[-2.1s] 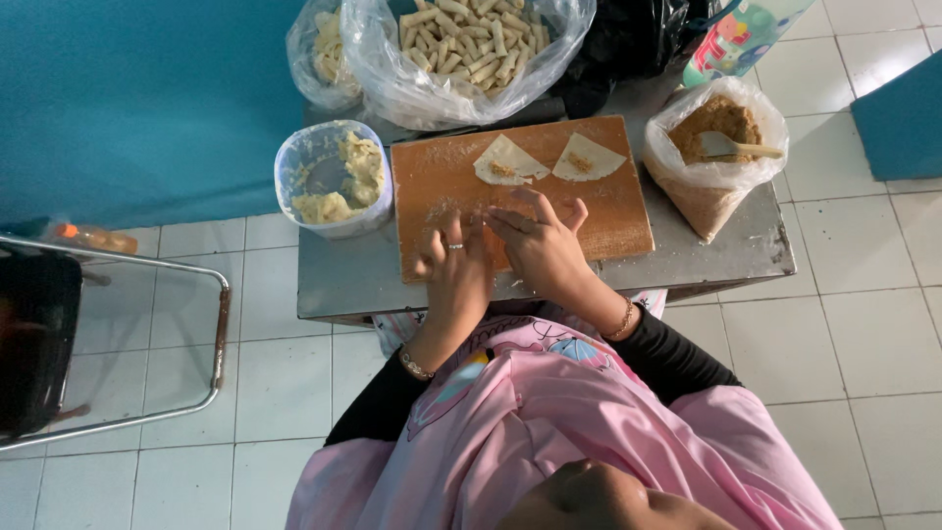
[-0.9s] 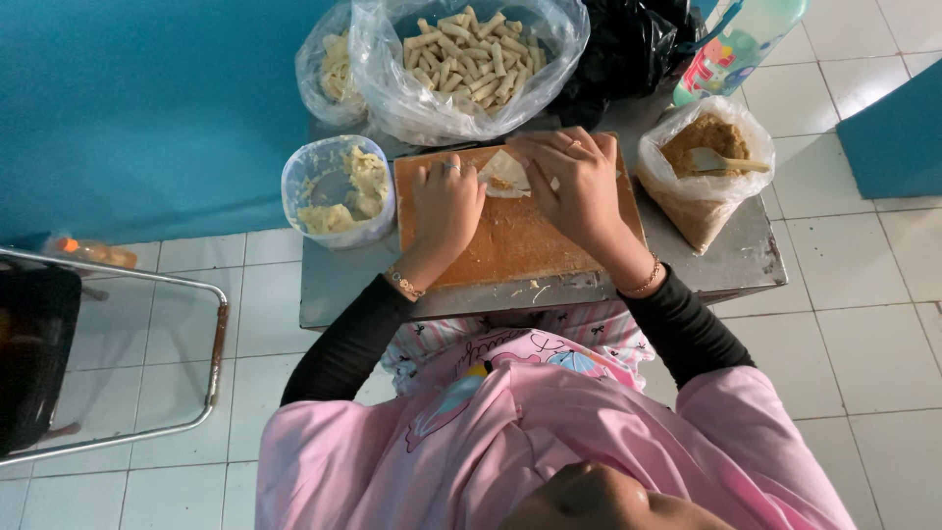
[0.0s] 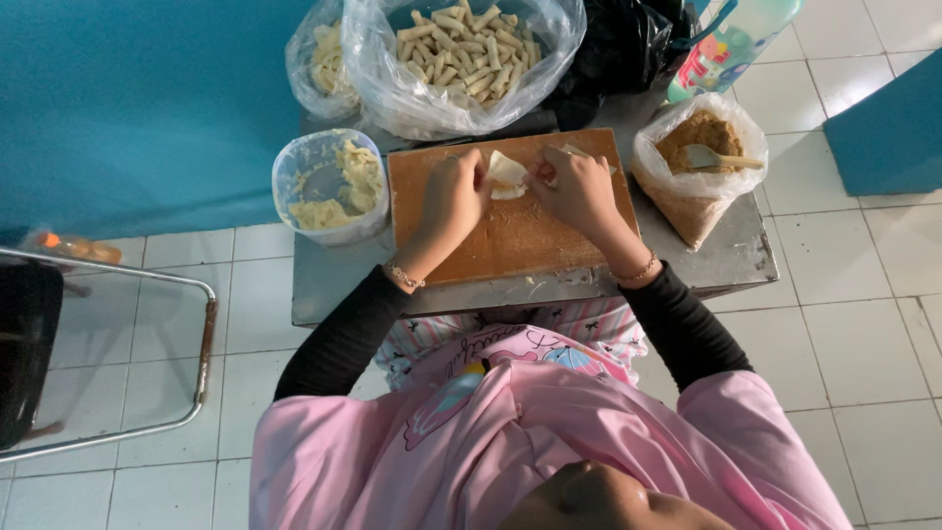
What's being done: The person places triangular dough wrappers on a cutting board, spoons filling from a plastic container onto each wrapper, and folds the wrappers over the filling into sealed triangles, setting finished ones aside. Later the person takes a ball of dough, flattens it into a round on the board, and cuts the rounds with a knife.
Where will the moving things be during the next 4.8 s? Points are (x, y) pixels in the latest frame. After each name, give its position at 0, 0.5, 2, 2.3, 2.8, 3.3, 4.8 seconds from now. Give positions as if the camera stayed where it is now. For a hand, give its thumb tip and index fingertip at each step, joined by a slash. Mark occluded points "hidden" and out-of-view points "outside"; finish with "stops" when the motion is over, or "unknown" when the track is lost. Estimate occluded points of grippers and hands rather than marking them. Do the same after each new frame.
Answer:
triangular dough wrapper with filling: (506, 175) (511, 232) (509, 231) (508, 231) (505, 227) stops
left hand: (488, 176)/(480, 175) (494, 241)/(493, 230) (504, 256)/(504, 252) (506, 256)/(504, 251) (507, 252)/(504, 246) (505, 244)/(506, 231) (491, 244)/(496, 225)
right hand: (526, 181)/(537, 176) (532, 241)/(536, 232) (532, 263)/(536, 235) (534, 267)/(540, 249) (521, 261)/(516, 223) (524, 246)/(520, 238) (514, 240)/(509, 231)

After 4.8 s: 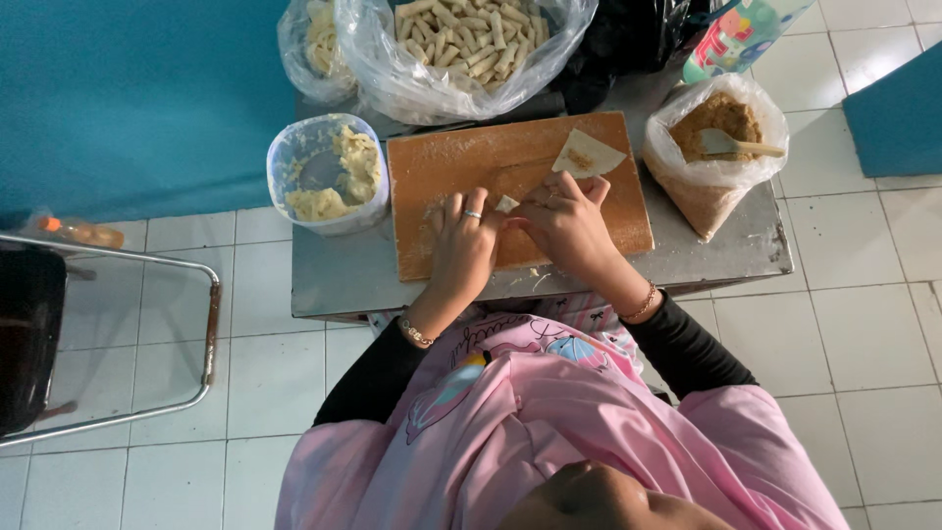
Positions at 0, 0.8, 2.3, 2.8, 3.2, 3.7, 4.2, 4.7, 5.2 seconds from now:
triangular dough wrapper with filling: (586, 156) (586, 156) (582, 153) (584, 165) (559, 236) (557, 228) stops
left hand: (495, 231)/(500, 211) (482, 227)/(494, 187) (547, 155)/(556, 140) (560, 162)/(560, 159) (535, 240)/(534, 228) (558, 245)/(555, 235) (558, 258)/(556, 235) (553, 244)/(539, 241) (551, 248)/(543, 233)
right hand: (518, 227)/(514, 217) (526, 213)/(505, 188) (605, 160)/(617, 154) (611, 160)/(628, 132) (586, 236)/(616, 187) (570, 240)/(614, 197) (574, 242)/(599, 203) (570, 245)/(575, 222) (570, 246)/(565, 233)

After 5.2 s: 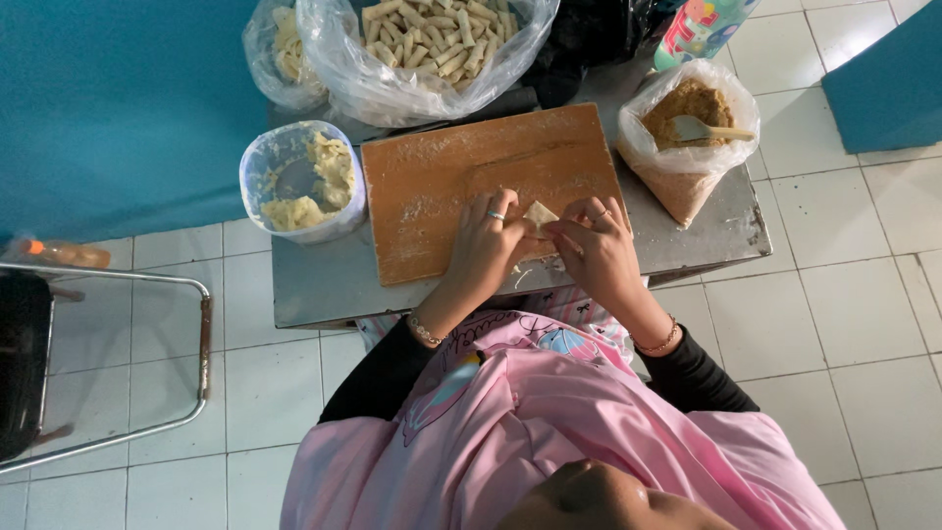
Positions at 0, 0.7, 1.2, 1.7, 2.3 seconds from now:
left hand: (536, 242)/(528, 228) (525, 231)/(533, 216) (527, 225)/(523, 220) (528, 229)/(529, 213) (516, 226)/(525, 183)
right hand: (555, 239)/(549, 226) (545, 229)/(542, 225) (540, 230)/(541, 221) (546, 226)/(546, 214) (549, 219)/(540, 201)

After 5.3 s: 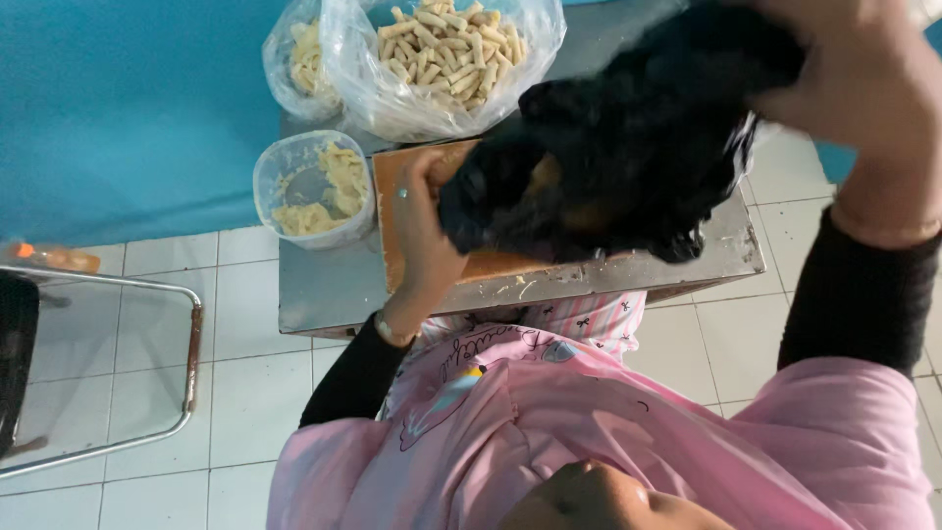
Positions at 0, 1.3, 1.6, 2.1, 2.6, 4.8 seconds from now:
black plastic bag: (618, 147) (640, 237) (676, 216) (577, 193) (267, 347) (614, 25)
stack of round dough wrappers: hidden hidden hidden hidden (553, 193) (523, 210)
left hand: (481, 198)/(442, 155) (480, 356)/(472, 346) (512, 365)/(523, 260) (412, 196)/(423, 213) (99, 382)/(154, 354) (481, 173)/(473, 147)
right hand: (752, 155)/(701, 62) (584, 272)/(571, 203) (670, 203)/(661, 112) (568, 206)/(556, 175) (612, 185)/(608, 150) (529, 35)/outside

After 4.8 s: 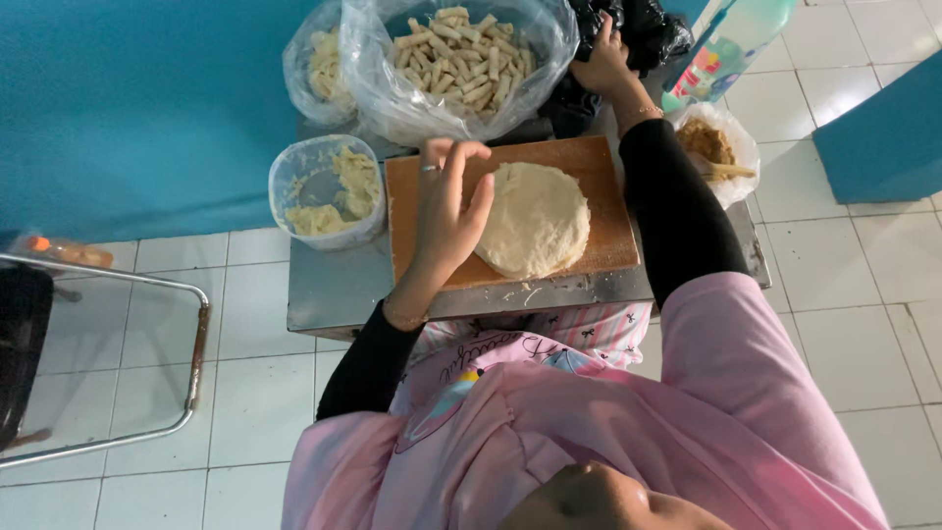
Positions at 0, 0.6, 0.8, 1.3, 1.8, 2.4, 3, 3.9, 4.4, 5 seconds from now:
stack of round dough wrappers: (530, 219) (530, 218) (528, 218) (530, 172) (512, 210) (539, 213) (548, 220) (543, 256) (564, 270) (537, 276)
left hand: (490, 182)/(483, 155) (508, 199)/(477, 182) (507, 192)/(482, 175) (468, 190)/(470, 152) (458, 238)/(453, 227) (525, 244)/(518, 222) (537, 254)/(532, 230) (530, 270)/(530, 256) (552, 287)/(563, 277) (530, 290)/(530, 278)
right hand: (541, 49)/outside (545, 182)/(555, 143) (531, 208)/(551, 161) (546, 192)/(554, 155) (516, 265)/(505, 226) (546, 272)/(555, 210) (569, 240)/(558, 221) (591, 286)/(574, 270) (579, 302)/(586, 261) (561, 293)/(561, 276)

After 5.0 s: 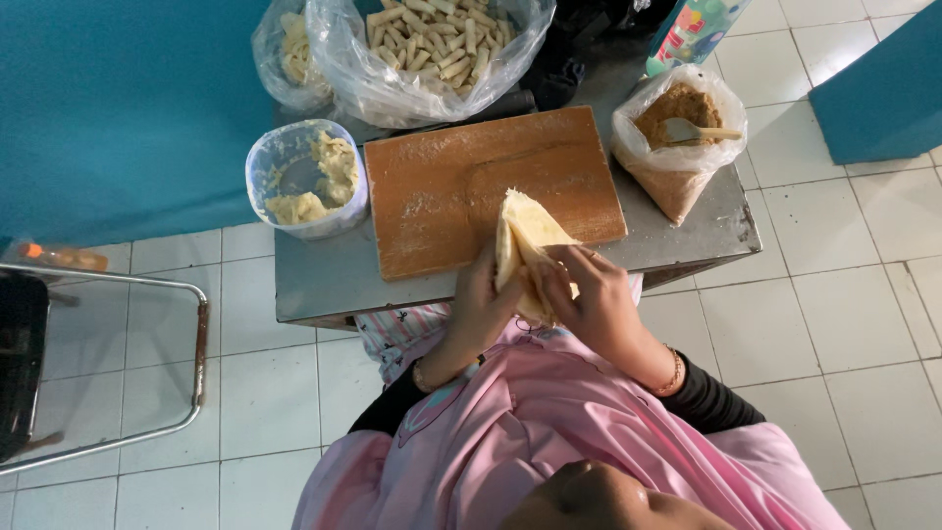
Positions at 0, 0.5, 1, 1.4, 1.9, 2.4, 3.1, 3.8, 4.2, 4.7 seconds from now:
stack of round dough wrappers: (527, 253) (472, 238) (450, 210) (458, 214) (449, 218) (451, 217) (446, 208) stops
stack of round dough wrappers: hidden (570, 214) (561, 155) (554, 173) stops
dark-handled kitchen knife: (480, 115) (480, 115) (480, 115) (480, 115) (514, 99) (552, 137) (471, 228) (472, 232) (472, 236) (457, 220)
left hand: (522, 268)/(522, 256) (434, 248)/(450, 218) (396, 215)/(416, 197) (421, 205)/(409, 187) (433, 207)/(413, 166) (420, 196)/(429, 157) (454, 257)/(434, 213) (429, 231)/(429, 173) (418, 241)/(461, 193) (412, 227)/(450, 180)
right hand: (552, 269)/(551, 252) (625, 213)/(606, 194) (578, 202)/(576, 187) (505, 98)/(509, 85) (537, 100)/(547, 81) (599, 178)/(613, 146) (537, 291)/(524, 239) (525, 297)/(514, 246) (517, 295)/(507, 243) (493, 272)/(486, 220)

